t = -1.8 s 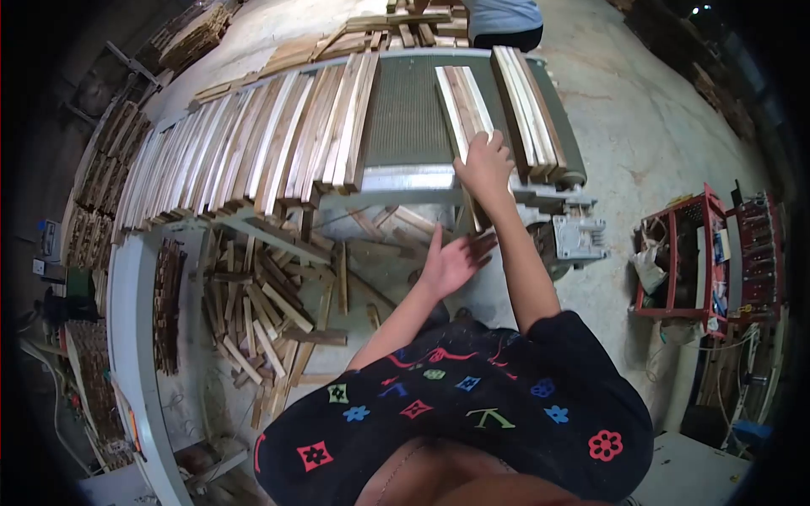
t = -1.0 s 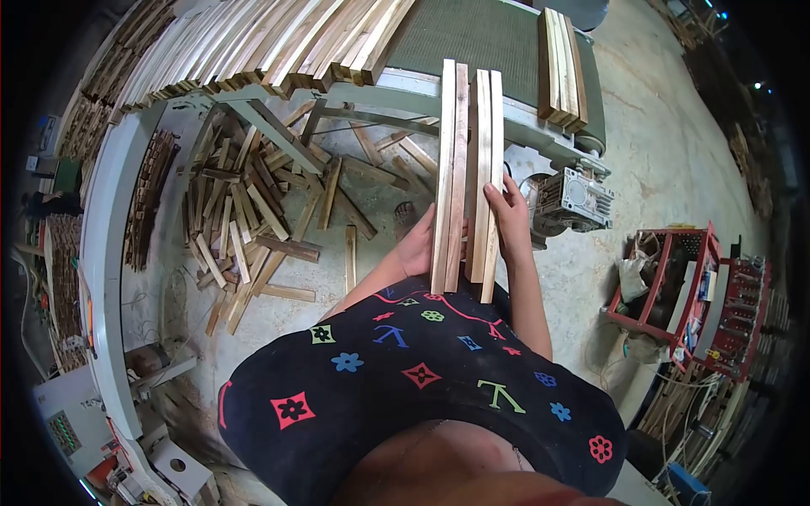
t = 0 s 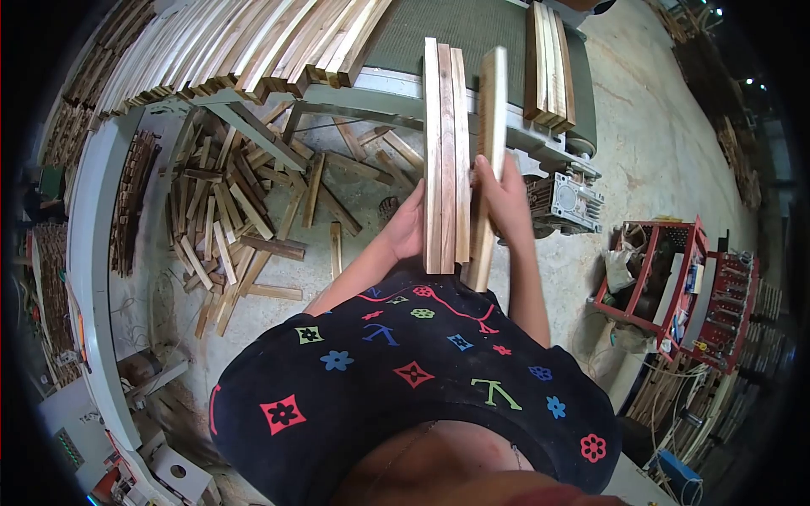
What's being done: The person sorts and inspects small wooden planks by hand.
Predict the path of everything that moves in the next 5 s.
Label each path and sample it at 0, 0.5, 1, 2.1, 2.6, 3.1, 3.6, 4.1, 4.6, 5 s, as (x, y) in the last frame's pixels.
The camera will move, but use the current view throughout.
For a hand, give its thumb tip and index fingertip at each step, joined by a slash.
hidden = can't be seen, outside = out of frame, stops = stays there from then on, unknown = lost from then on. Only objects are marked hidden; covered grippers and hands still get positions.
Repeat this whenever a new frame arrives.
bundle of wooden planks: (458, 162) (442, 158) (451, 154) (385, 27) stops
bundle of wooden planks: (549, 66) (549, 66) (549, 66) (541, 56) (484, 168) (471, 181) (490, 145) (477, 141) (463, 155) (461, 148)
left hand: (423, 178)/(463, 184) (420, 181)/(461, 194) (414, 181)/(455, 187) (409, 173)/(451, 200) (459, 201)/(486, 206) (429, 209)/(469, 223) (438, 145)/(479, 150) (418, 141)/(462, 145) (435, 171)/(474, 183) (434, 175)/(468, 188)
right hand: (478, 161)/(482, 155) (532, 188)/(527, 173) (491, 140)/(474, 115) (527, 65)/(554, 49) (489, 188)/(521, 162) (482, 191)/(491, 166) (529, 160)/(513, 132) (521, 144)/(501, 128) (482, 158)/(482, 140) (449, 173)/(491, 130)

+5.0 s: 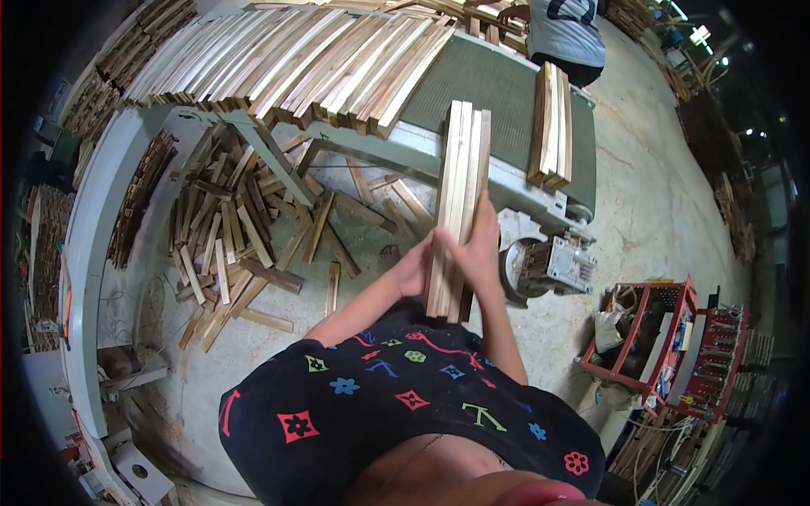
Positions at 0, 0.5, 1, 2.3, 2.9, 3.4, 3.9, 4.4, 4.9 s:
bundle of wooden planks: (458, 209) (436, 80) (408, 88) stops
bundle of wooden planks: (551, 124) (551, 124) (521, 169) (487, 209) (485, 204) (489, 203) (474, 194) (468, 194) (453, 220)
left hand: (431, 231)/(462, 245) (392, 205)/(439, 226) (459, 225)/(492, 255) (464, 194)/(506, 189) (460, 184)/(502, 168) unknown
right hand: (445, 230)/(489, 193) (440, 74)/(466, 65) (507, 186)/(552, 170) (512, 302)/(553, 246) (512, 292)/(549, 234) (515, 289)/(552, 230) (502, 285)/(544, 225) (490, 282)/(535, 226) (494, 309)/(504, 277)

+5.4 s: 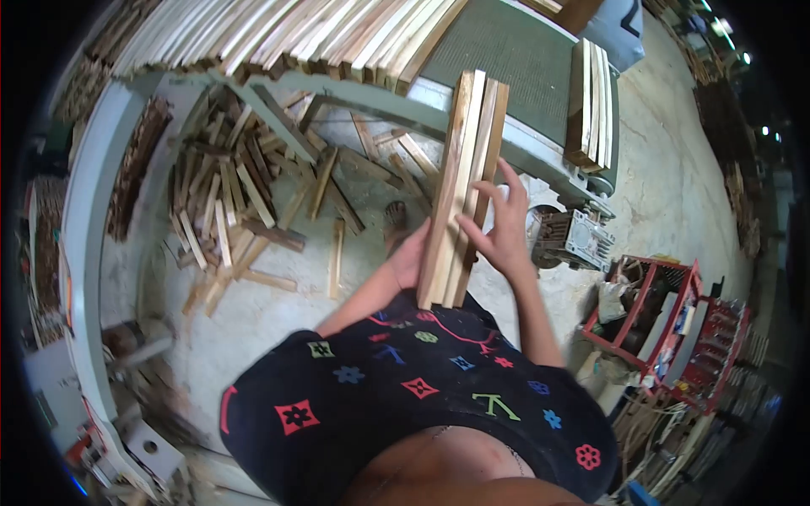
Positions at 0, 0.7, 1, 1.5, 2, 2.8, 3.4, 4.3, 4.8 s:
bundle of wooden planks: (463, 187) (476, 181) (500, 179) (494, 174) (484, 86) (429, 49) stops
bundle of wooden planks: (590, 105) (590, 105) (590, 105) (590, 105) (590, 105) (554, 130) (494, 205) stops
single wooden plank: hidden hidden hidden hidden hidden hidden (455, 190) (149, 189) (226, 238)
left hand: (429, 216)/(464, 225) (453, 228)/(480, 244) (465, 215)/(494, 223) (468, 205)/(496, 217) (449, 131)/(493, 151) (502, 185)/(530, 211) (447, 234)/(480, 254) (120, 291)/(99, 245) (455, 238)/(480, 259)
right hand: (465, 217)/(480, 186) (469, 148)/(487, 124) (525, 132)/(532, 150) (508, 144)/(532, 138) (465, 51)/(512, 40) (543, 145)/(578, 130) (512, 224)/(489, 218) (520, 224)/(480, 213) (497, 232)/(503, 211)

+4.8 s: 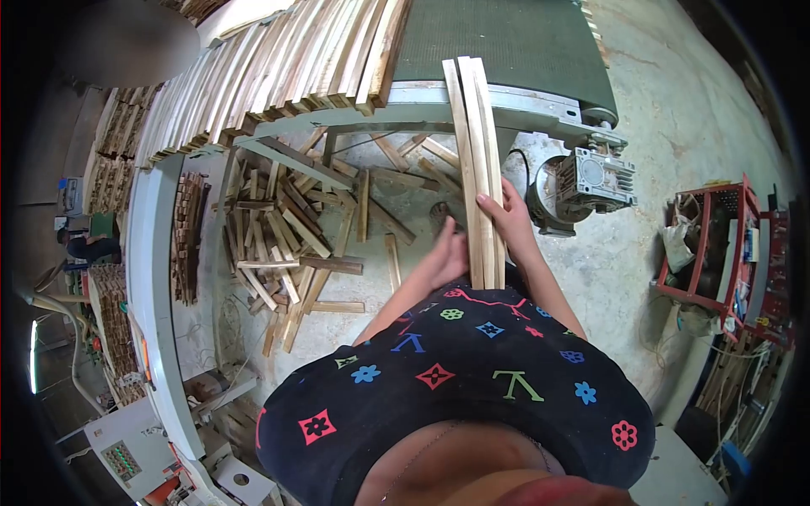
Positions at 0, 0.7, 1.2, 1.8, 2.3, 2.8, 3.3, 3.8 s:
bundle of wooden planks: (478, 171) (500, 171) (508, 168) (458, 159) (366, 29) (369, 55) stops
bundle of brown-streaked wooden planks: hidden hidden (551, 35) (551, 35) (551, 35) (541, 33) (503, 142) (503, 167)
left hand: (447, 215)/(489, 230) (471, 215)/(500, 228) (448, 194)/(470, 218) (450, 207)/(483, 212) (404, 149)/(455, 157) (430, 191)/(466, 205) (478, 179)/(528, 189) (466, 205)/(516, 221)
right hand: (480, 195)/(487, 174) (500, 176)/(528, 154) (548, 155)/(538, 146) (453, 187)/(479, 133) (387, 26)/(412, 8) (526, 37)/(563, 36) (495, 185)/(538, 152) (530, 184)/(522, 175)

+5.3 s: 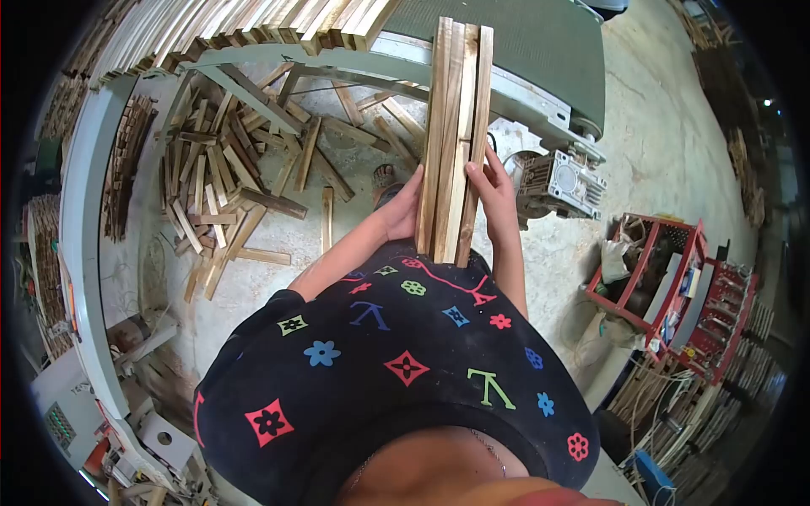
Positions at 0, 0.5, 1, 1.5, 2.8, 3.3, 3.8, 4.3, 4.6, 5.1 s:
bundle of brown-streaked wooden planks: (454, 142) (475, 145) (499, 127) (475, 111) (439, 157) (431, 140) (421, 114) (419, 134) (413, 106) outside
single brown wooden plank: hidden hidden hidden hidden (466, 151) (464, 142) (249, 142) (240, 257) stops
left hand: (420, 164)/(460, 183) (423, 151)/(475, 154) (423, 101)/(490, 106) (421, 96)/(482, 97) (402, 189)/(447, 200) (400, 174)/(449, 186) (401, 172)/(437, 163) (399, 170)/(450, 187) (391, 153)/(430, 164) (340, 100)/(398, 114)
right hand: (469, 165)/(481, 139) (533, 224)/(521, 154) (517, 259)/(548, 181) (506, 246)/(584, 183) (460, 160)/(469, 137) (445, 149)/(445, 135) (303, 158)/(300, 127) (425, 128)/(443, 102) (391, 123)/(445, 76) outside

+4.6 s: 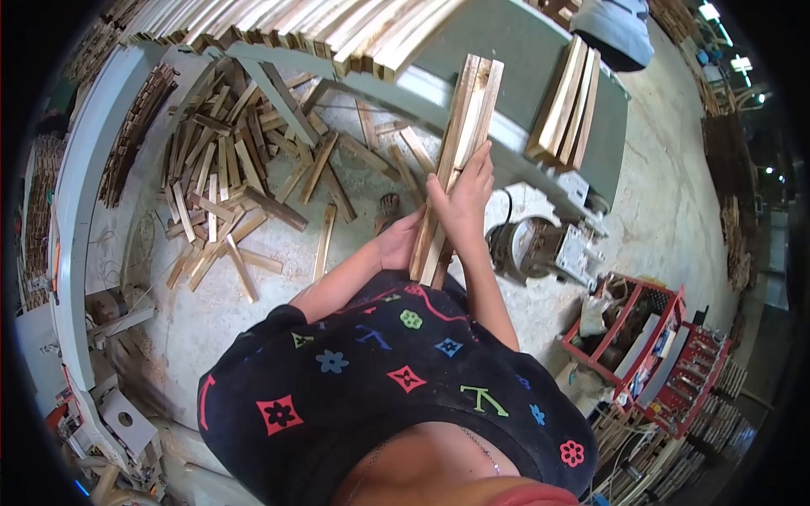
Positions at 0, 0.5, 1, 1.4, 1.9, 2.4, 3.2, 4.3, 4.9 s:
bundle of brown-streaked wooden planks: (457, 168) (448, 41) stops
bundle of wooden planks: (566, 104) (566, 104) (515, 134) (491, 153) (508, 146) (508, 147) (481, 168) (468, 203) (485, 160)
left hand: (423, 204)/(454, 220) (385, 141)/(434, 167) (477, 180)/(512, 212) (485, 134)/(547, 177) (504, 130)/(559, 159) (515, 134)/(560, 155) (467, 186)/(502, 197) (442, 223)/(477, 240) (463, 146)/(515, 163)
right hand: (432, 179)/(491, 146) (500, 35)/(532, 36) (518, 148)/(558, 128) (491, 298)/(540, 257) (532, 253)/(570, 223) (536, 250)/(570, 224) (526, 173)/(526, 162) (497, 218)/(514, 195) (544, 177)/(539, 153)

